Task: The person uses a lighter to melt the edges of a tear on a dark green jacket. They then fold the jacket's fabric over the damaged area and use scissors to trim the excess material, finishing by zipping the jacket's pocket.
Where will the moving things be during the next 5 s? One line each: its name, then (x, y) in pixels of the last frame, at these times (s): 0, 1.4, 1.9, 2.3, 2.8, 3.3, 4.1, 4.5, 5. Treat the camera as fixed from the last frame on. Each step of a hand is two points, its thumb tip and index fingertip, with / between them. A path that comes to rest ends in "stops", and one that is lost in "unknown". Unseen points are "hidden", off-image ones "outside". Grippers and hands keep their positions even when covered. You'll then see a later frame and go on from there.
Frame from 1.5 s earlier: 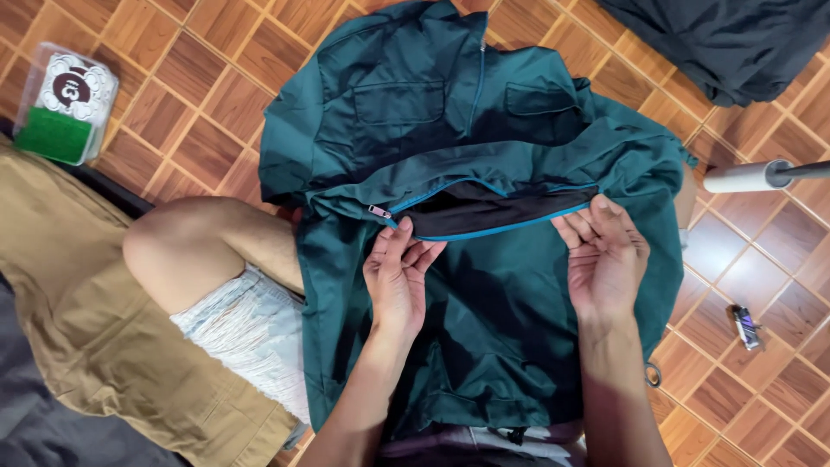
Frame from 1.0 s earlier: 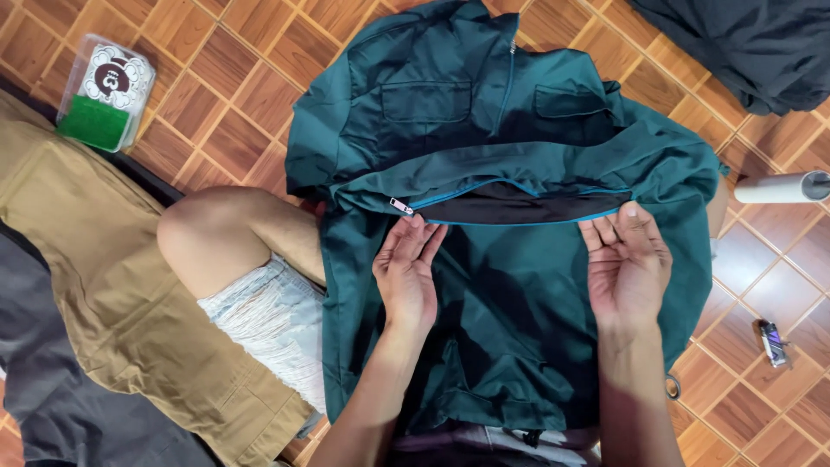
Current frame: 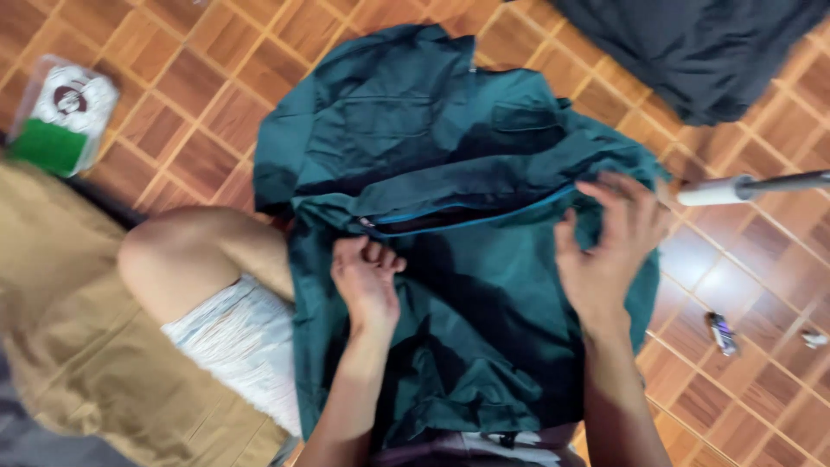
left hand: (369, 240)/(359, 256) (374, 217)/(359, 210) (379, 215)/(380, 206) (377, 220)/(372, 216) (381, 228)/(376, 200) (366, 211)/(356, 210) (369, 207)/(352, 212) (368, 205)/(353, 207) (384, 205)/(378, 197)
right hand: (572, 208)/(586, 188) (385, 211)/(388, 208) (394, 209)/(392, 221) (386, 223)/(394, 223) (388, 205)/(395, 212) (458, 183)/(465, 186) (604, 147)/(608, 157) (614, 156)/(619, 154) (606, 226)/(614, 219)

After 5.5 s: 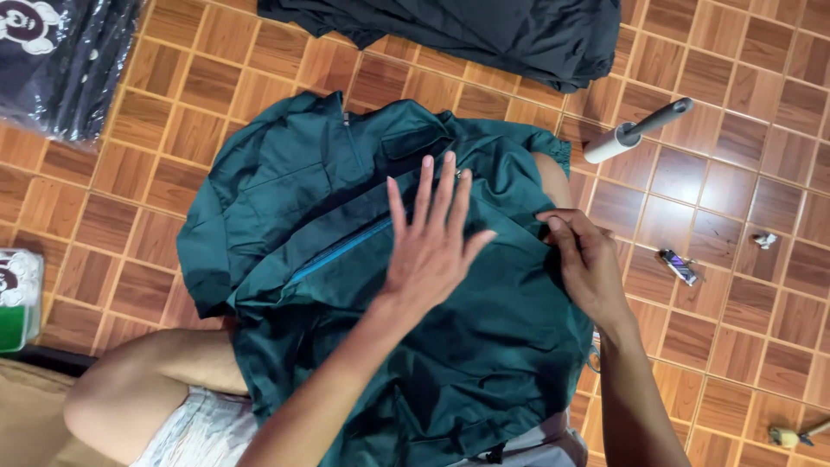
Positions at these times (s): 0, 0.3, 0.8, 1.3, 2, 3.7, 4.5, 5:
left hand: (501, 239)/(470, 178) (579, 437)/(564, 413) (466, 254)/(491, 247) (459, 282)/(469, 284) (414, 244)/(405, 214) (188, 355)/(190, 350) (176, 381)/(165, 377) (125, 368)/(123, 373)
right hand: (555, 219)/(539, 219) (605, 213)/(560, 225) (541, 317)/(515, 301) (532, 323)/(536, 334) (541, 261)/(551, 252) unknown

